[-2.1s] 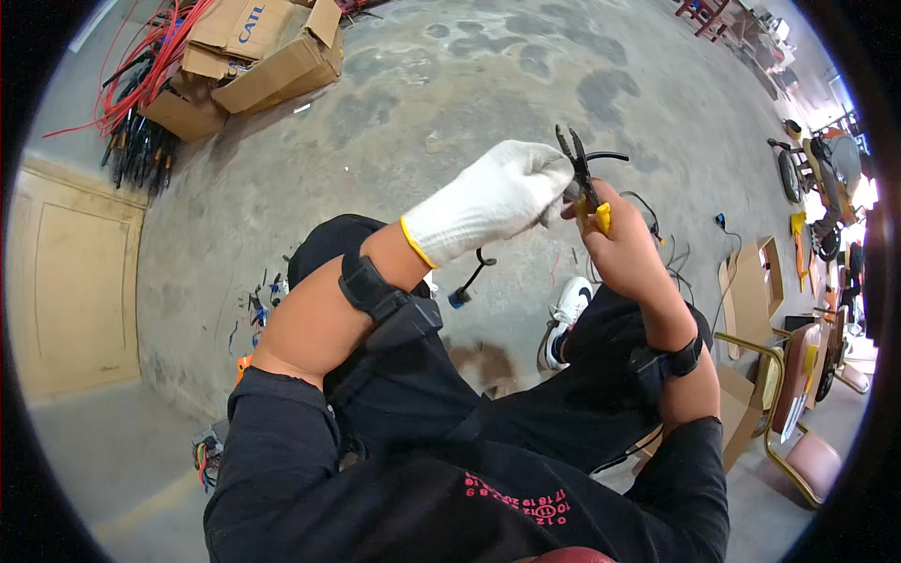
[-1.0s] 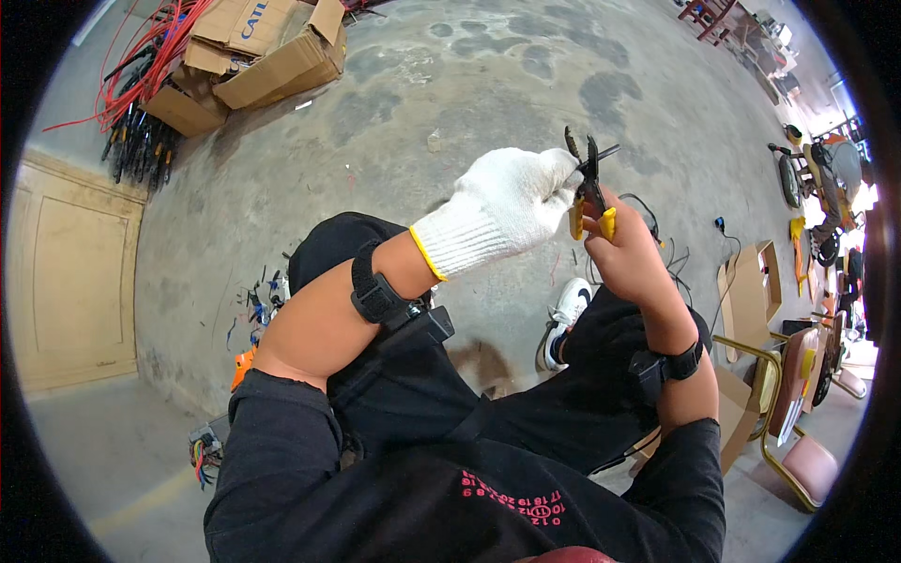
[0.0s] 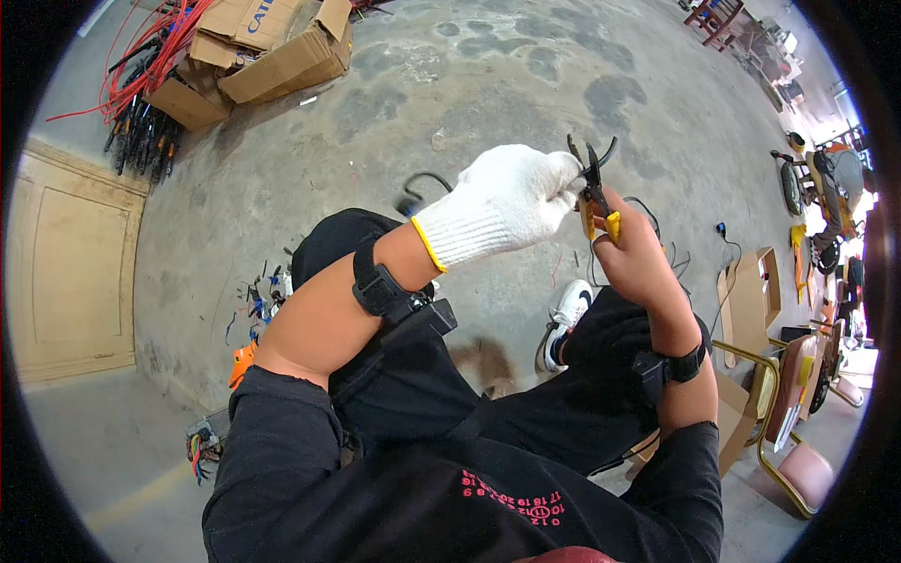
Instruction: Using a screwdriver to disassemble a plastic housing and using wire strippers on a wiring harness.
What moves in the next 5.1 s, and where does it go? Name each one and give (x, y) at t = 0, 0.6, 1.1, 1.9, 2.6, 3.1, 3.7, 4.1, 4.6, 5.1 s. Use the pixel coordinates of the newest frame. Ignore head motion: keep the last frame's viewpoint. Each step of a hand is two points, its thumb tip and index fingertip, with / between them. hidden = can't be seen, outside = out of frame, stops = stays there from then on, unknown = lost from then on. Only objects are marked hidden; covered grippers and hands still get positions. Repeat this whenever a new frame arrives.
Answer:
left hand: (571, 188)/(573, 180) (582, 185)/(581, 206) (550, 199)/(547, 191) (556, 197)/(560, 183) (581, 186)/(577, 201) (554, 197)/(553, 184) (580, 177)/(579, 183) (565, 192)/(559, 184) (582, 181)/(582, 180) (568, 185)/(564, 177)

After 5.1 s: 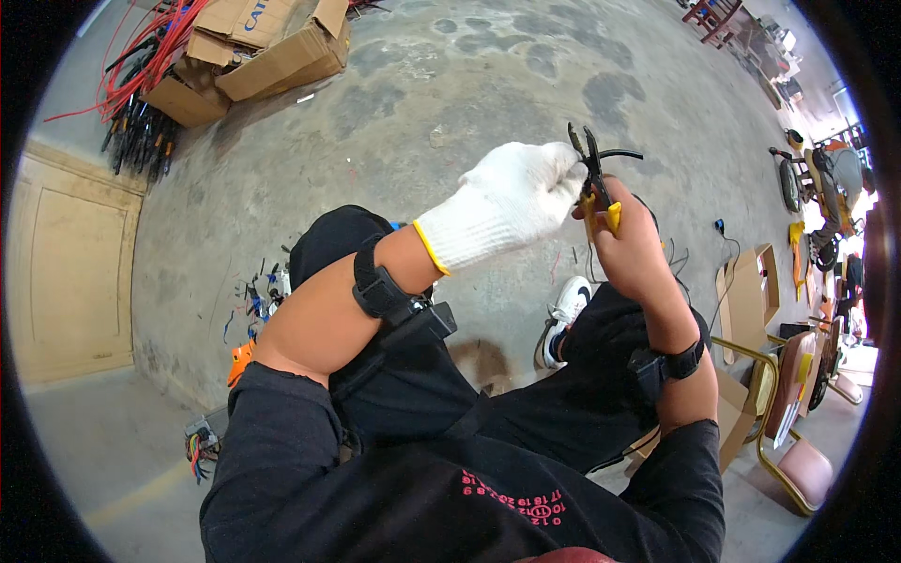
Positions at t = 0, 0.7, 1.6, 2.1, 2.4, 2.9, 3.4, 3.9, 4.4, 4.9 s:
left hand: (567, 181)/(563, 173) (563, 189)/(558, 184) (560, 189)/(556, 182) (581, 180)/(574, 202) (564, 190)/(564, 182) (572, 177)/(566, 170) (560, 189)/(567, 177) (578, 177)/(580, 182) (558, 190)/(565, 177) (581, 180)/(573, 202)

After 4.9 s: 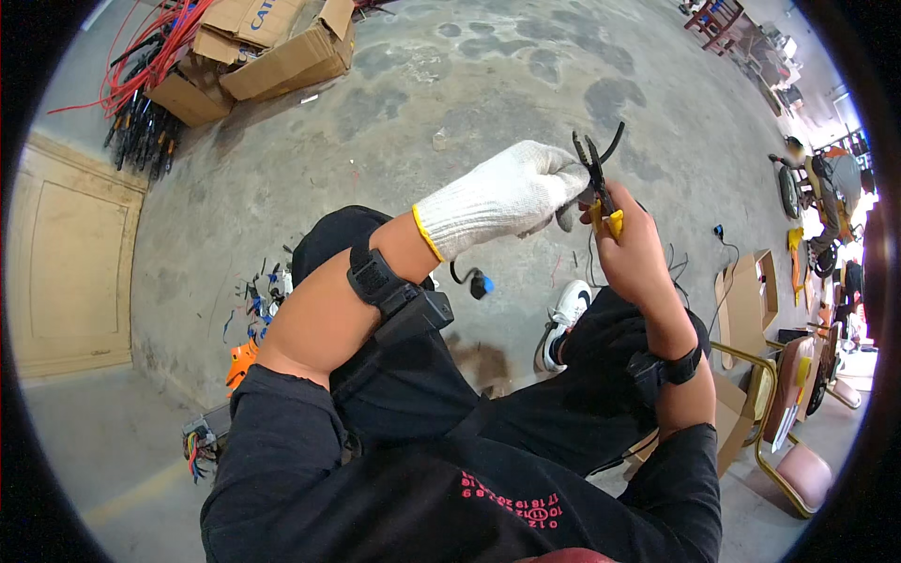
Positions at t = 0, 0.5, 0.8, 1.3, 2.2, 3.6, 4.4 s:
yellow-handled wire strippers: (600, 184) (591, 186) (588, 190) (594, 188) (596, 182) (605, 196) (590, 201)
black cable with blue connector: (607, 155) (605, 158) (600, 163) (605, 160) (610, 157) (622, 169) (594, 171)
left hand: (584, 182)/(576, 204) (561, 196)/(556, 184) (555, 197)/(548, 187) (576, 183)/(566, 181) (580, 178)/(575, 175) (591, 193)/(601, 225) (556, 196)/(559, 190)
right hand: (607, 234)/(590, 185) (602, 233)/(582, 194) (599, 238)/(579, 202) (606, 237)/(587, 196) (603, 235)/(587, 186) (616, 242)/(597, 187) (609, 251)/(583, 214)

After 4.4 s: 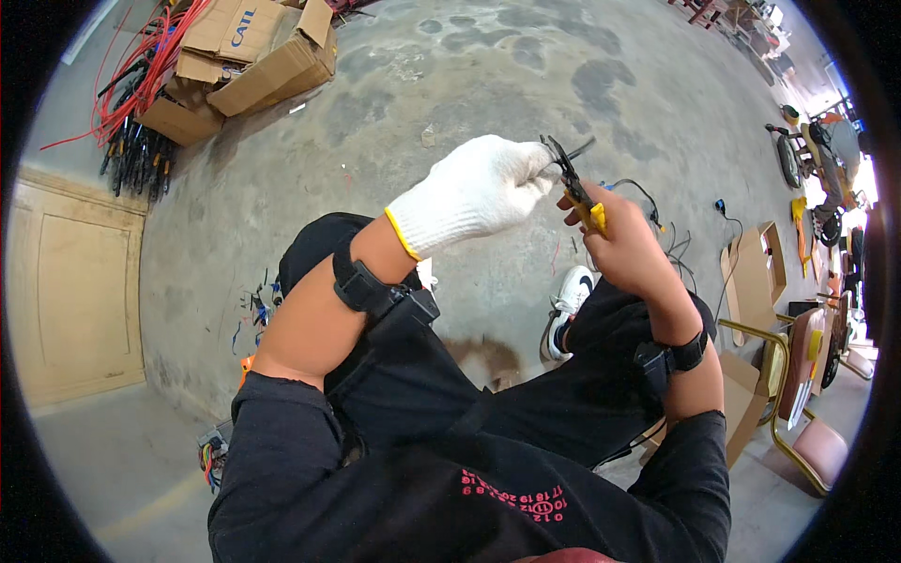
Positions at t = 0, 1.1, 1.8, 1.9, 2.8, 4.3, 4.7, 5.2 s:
yellow-handled wire strippers: (574, 184) (577, 186) (586, 176) (587, 177) (595, 176) (584, 197) stops
black cable with blue connector: (574, 153) (585, 153) (602, 146) (604, 146) (619, 144) (592, 172) (596, 165) (598, 164)
left hand: (537, 183)/(541, 176) (545, 196)/(538, 184) (567, 177)/(571, 194) (568, 174)/(575, 193) (565, 161)/(583, 202) (531, 212)/(535, 197) (570, 186)/(580, 224) (552, 201)/(560, 190)
right hand: (598, 234)/(568, 199) (585, 239)/(557, 197) (593, 236)/(574, 163) (595, 235)/(577, 160) (592, 234)/(572, 172) (600, 249)/(575, 215) (605, 230)/(575, 180) (601, 240)/(573, 186)

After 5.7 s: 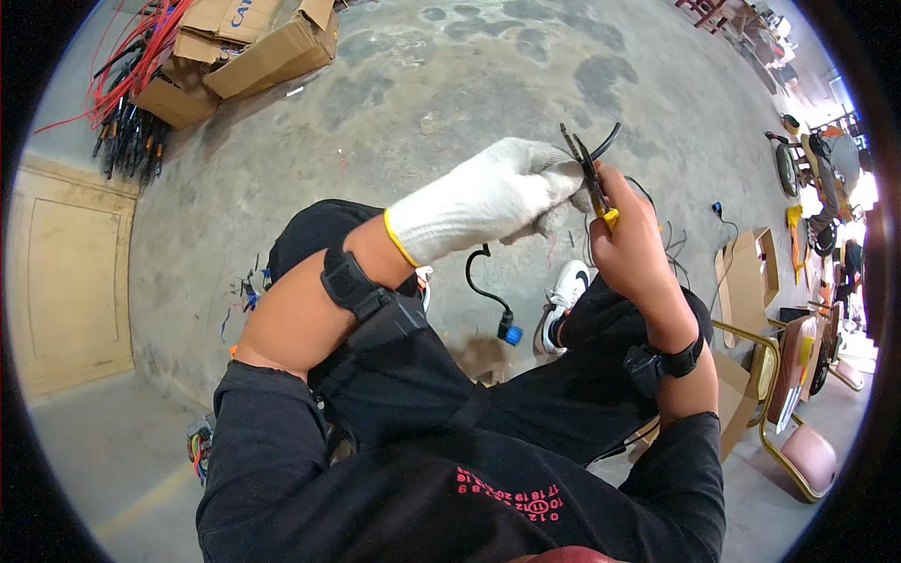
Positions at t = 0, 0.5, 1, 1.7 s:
left hand: (577, 185)/(584, 207) (553, 209)/(562, 184) (580, 191)/(581, 210) (566, 197)/(566, 175)

